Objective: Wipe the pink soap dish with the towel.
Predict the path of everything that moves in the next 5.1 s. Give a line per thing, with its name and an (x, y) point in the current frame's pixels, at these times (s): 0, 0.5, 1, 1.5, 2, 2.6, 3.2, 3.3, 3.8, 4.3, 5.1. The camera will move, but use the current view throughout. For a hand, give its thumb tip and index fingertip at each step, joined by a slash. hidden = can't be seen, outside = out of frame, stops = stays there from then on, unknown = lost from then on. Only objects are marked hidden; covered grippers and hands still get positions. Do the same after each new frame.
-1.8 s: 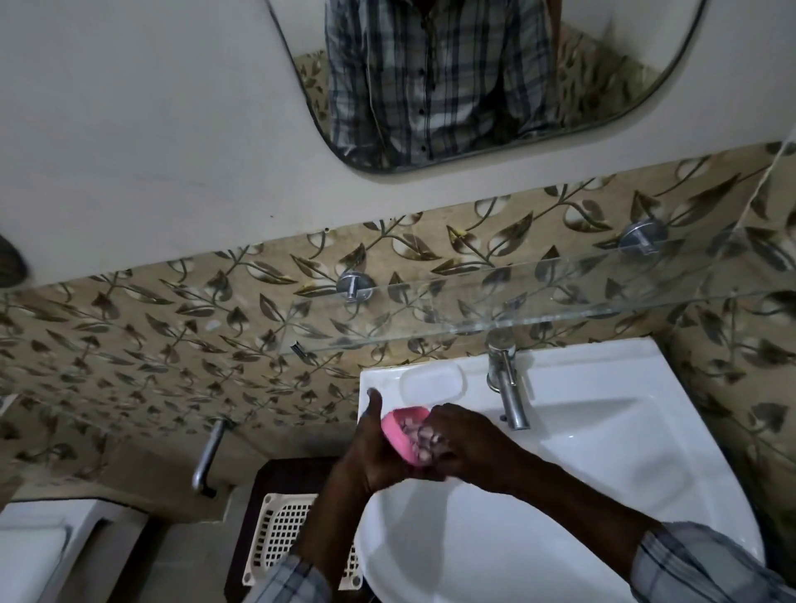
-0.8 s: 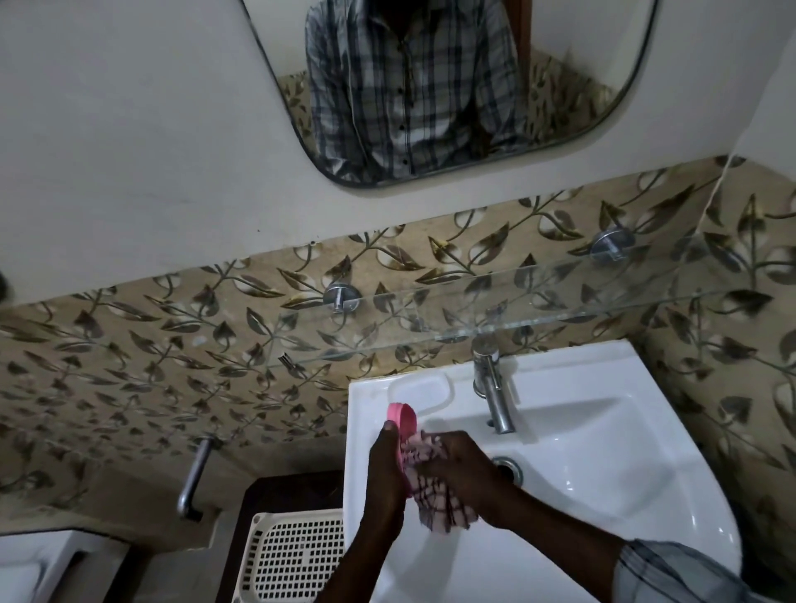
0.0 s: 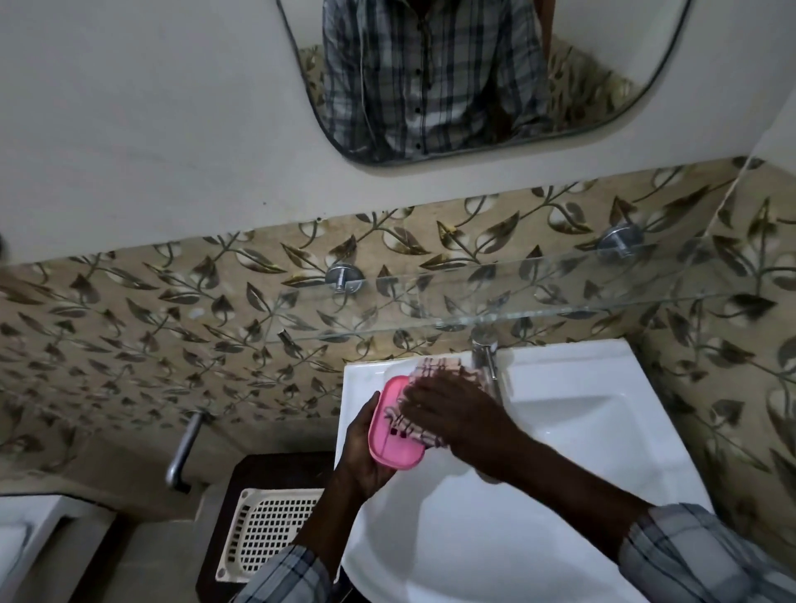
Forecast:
pink soap dish: (393, 425) (402, 431) (418, 441) (397, 420) (425, 448) (417, 402) (420, 382) (413, 384) (396, 410) (418, 450) (402, 430)
checked towel: (429, 398) (475, 393) (429, 402) (407, 398) (440, 407) (440, 374) (451, 407) (444, 424) (423, 431) (431, 425) (431, 430)
left hand: (394, 396)/(426, 399) (405, 418)/(426, 413) (413, 425)/(416, 439) (409, 419)/(412, 429) (428, 423)/(423, 425) (402, 381)/(415, 402) (384, 381)/(388, 374) (381, 382)/(385, 377) (392, 385)/(436, 397) (404, 392)/(455, 408) (405, 400)/(436, 407)
right hand: (438, 416)/(410, 401) (487, 382)/(467, 368) (426, 421)/(400, 389) (410, 407)/(397, 374) (442, 398)/(422, 383) (430, 401)/(434, 366) (439, 405)/(441, 387) (441, 390)/(437, 384) (448, 444)/(411, 414) (443, 429)/(422, 405) (433, 429)/(413, 412)

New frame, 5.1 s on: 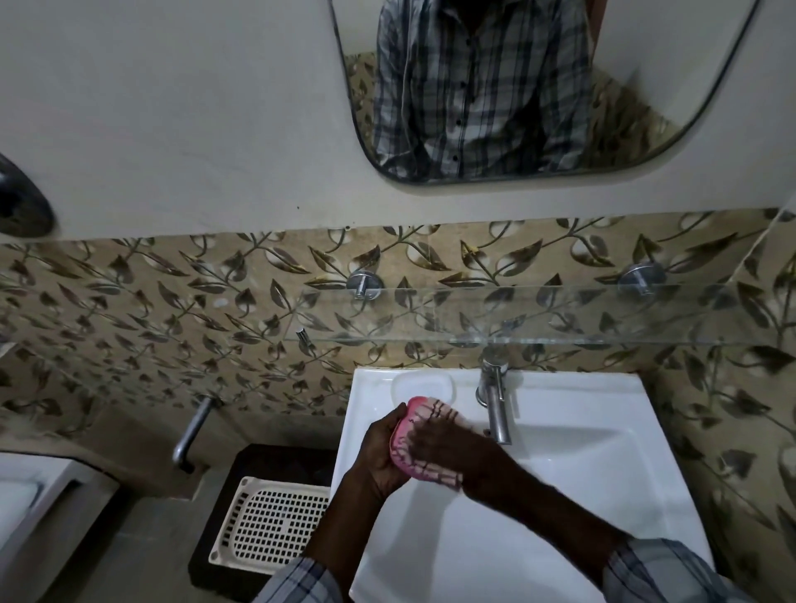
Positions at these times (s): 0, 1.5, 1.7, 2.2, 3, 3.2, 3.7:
pink soap dish: (405, 440) (405, 443) (407, 416) (408, 409) (416, 421) (409, 420) (414, 443)
checked towel: (434, 444) (443, 431) (413, 459) (419, 466) (441, 402) (453, 478) (422, 405)
left hand: (411, 411)/(441, 422) (399, 413)/(425, 414) (393, 401)/(419, 415) (392, 389)/(424, 405) (417, 387)/(439, 395) (408, 386)/(430, 404) (402, 389)/(438, 399)
right hand: (436, 443)/(418, 424) (442, 418)/(439, 423) (395, 438)/(396, 437) (404, 442)/(404, 451) (447, 414)/(437, 388) (435, 439)/(437, 440) (440, 413)/(418, 381)

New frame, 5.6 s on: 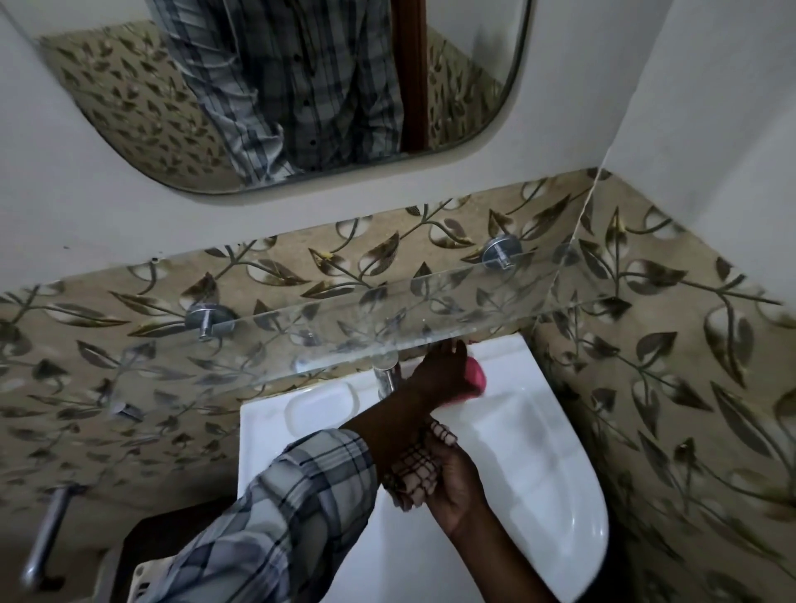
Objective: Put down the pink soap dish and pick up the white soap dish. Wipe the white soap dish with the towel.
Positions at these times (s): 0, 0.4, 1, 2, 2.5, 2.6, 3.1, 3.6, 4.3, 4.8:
white soap dish lid with floral label: (321, 408) (321, 408) (321, 413) (347, 496) (341, 460) (338, 459) (332, 458) (330, 454) (318, 455) (342, 454)
checked towel: hidden (402, 438) (397, 451) (415, 458) (389, 455) (372, 438) (362, 498) (349, 476) (352, 436) (363, 443)

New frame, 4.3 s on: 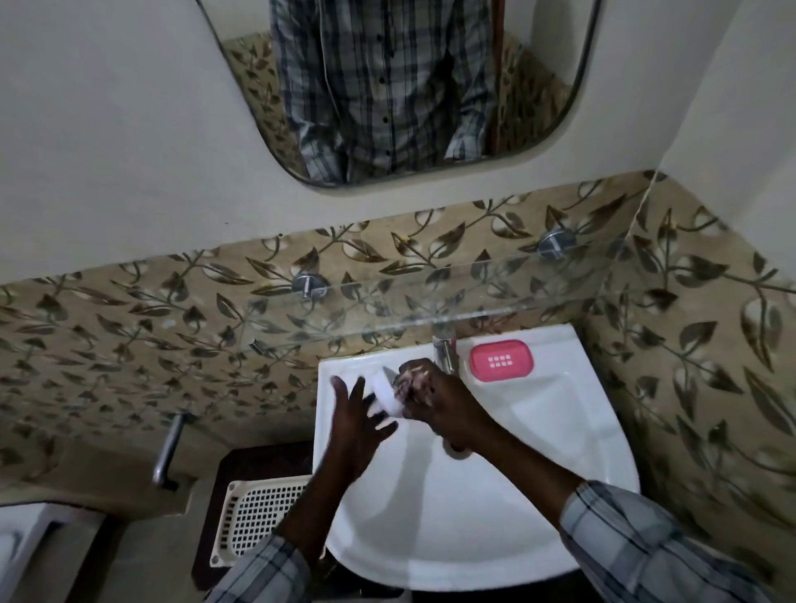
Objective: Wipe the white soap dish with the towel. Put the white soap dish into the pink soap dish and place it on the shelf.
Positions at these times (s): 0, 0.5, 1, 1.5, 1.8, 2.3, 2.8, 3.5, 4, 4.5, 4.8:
white soap dish lid with floral label: (389, 392) (406, 396) (405, 416) (386, 390) (388, 389) (408, 382) (377, 422) (395, 431) (333, 409) (330, 435) (357, 412)
checked towel: (414, 385) (422, 393) (438, 359) (416, 409) (421, 376) (429, 414) (400, 422) (371, 379) (397, 380) (394, 372) (393, 374)
left hand: (351, 372)/(394, 383) (392, 377)/(426, 386) (399, 424)/(409, 406) (367, 385)/(385, 388) (388, 382)/(362, 357) (406, 394)/(395, 396) (389, 407)/(405, 401) (367, 380)/(399, 377) (333, 407)/(341, 395) (326, 426)/(343, 416) (351, 401)/(361, 397)
right hand: (406, 415)/(399, 380) (413, 377)/(408, 373) (425, 374)/(419, 349) (416, 411)/(410, 400) (436, 391)/(425, 378) (438, 396)/(438, 387) (402, 430)/(393, 395) (376, 386)/(371, 364) (394, 385)/(397, 357) (350, 383)/(389, 363) (376, 385)/(374, 388)

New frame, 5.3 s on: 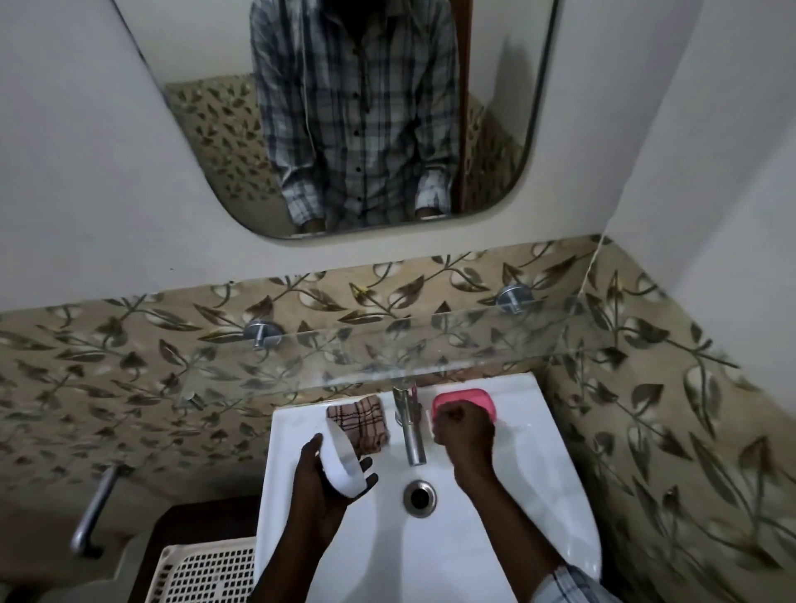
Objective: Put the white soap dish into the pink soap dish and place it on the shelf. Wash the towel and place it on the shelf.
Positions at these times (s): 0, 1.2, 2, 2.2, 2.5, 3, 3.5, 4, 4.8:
pink soap dish: (466, 403) (384, 466) (376, 462) (382, 466) (384, 449) (396, 375) (395, 358) stops
white soap dish lid with floral label: (340, 458) (370, 467) (362, 464) (366, 467) (371, 457) (393, 368) (392, 330) stops
left hand: (328, 435)/(352, 437) (371, 455)/(378, 443) (365, 446)/(378, 439) (367, 451)/(380, 441) (360, 438)/(362, 426) (348, 391)/(345, 376) (350, 330)/(351, 339) (319, 340)/(330, 360) (354, 432)/(361, 434)
right hand: (437, 419)/(433, 418) (372, 463)/(380, 452) (364, 463)/(368, 447) (372, 466)/(373, 448) (360, 491)/(379, 449) (415, 365)/(432, 350) (409, 312)/(422, 335) (420, 307)/(433, 321) (363, 458)/(349, 420)

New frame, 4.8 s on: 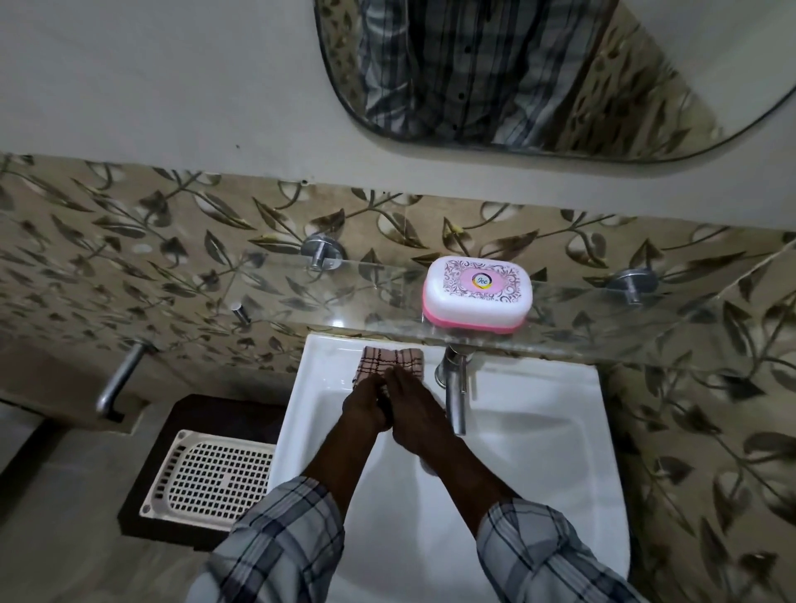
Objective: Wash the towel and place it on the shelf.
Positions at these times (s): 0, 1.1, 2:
checked towel: (389, 368) (392, 417) (292, 418)
left hand: (390, 380)/(394, 382) (347, 411)/(353, 404) (233, 407)/(242, 397)
right hand: (396, 410)/(389, 366) (428, 411)/(427, 405) (347, 419)/(342, 418)

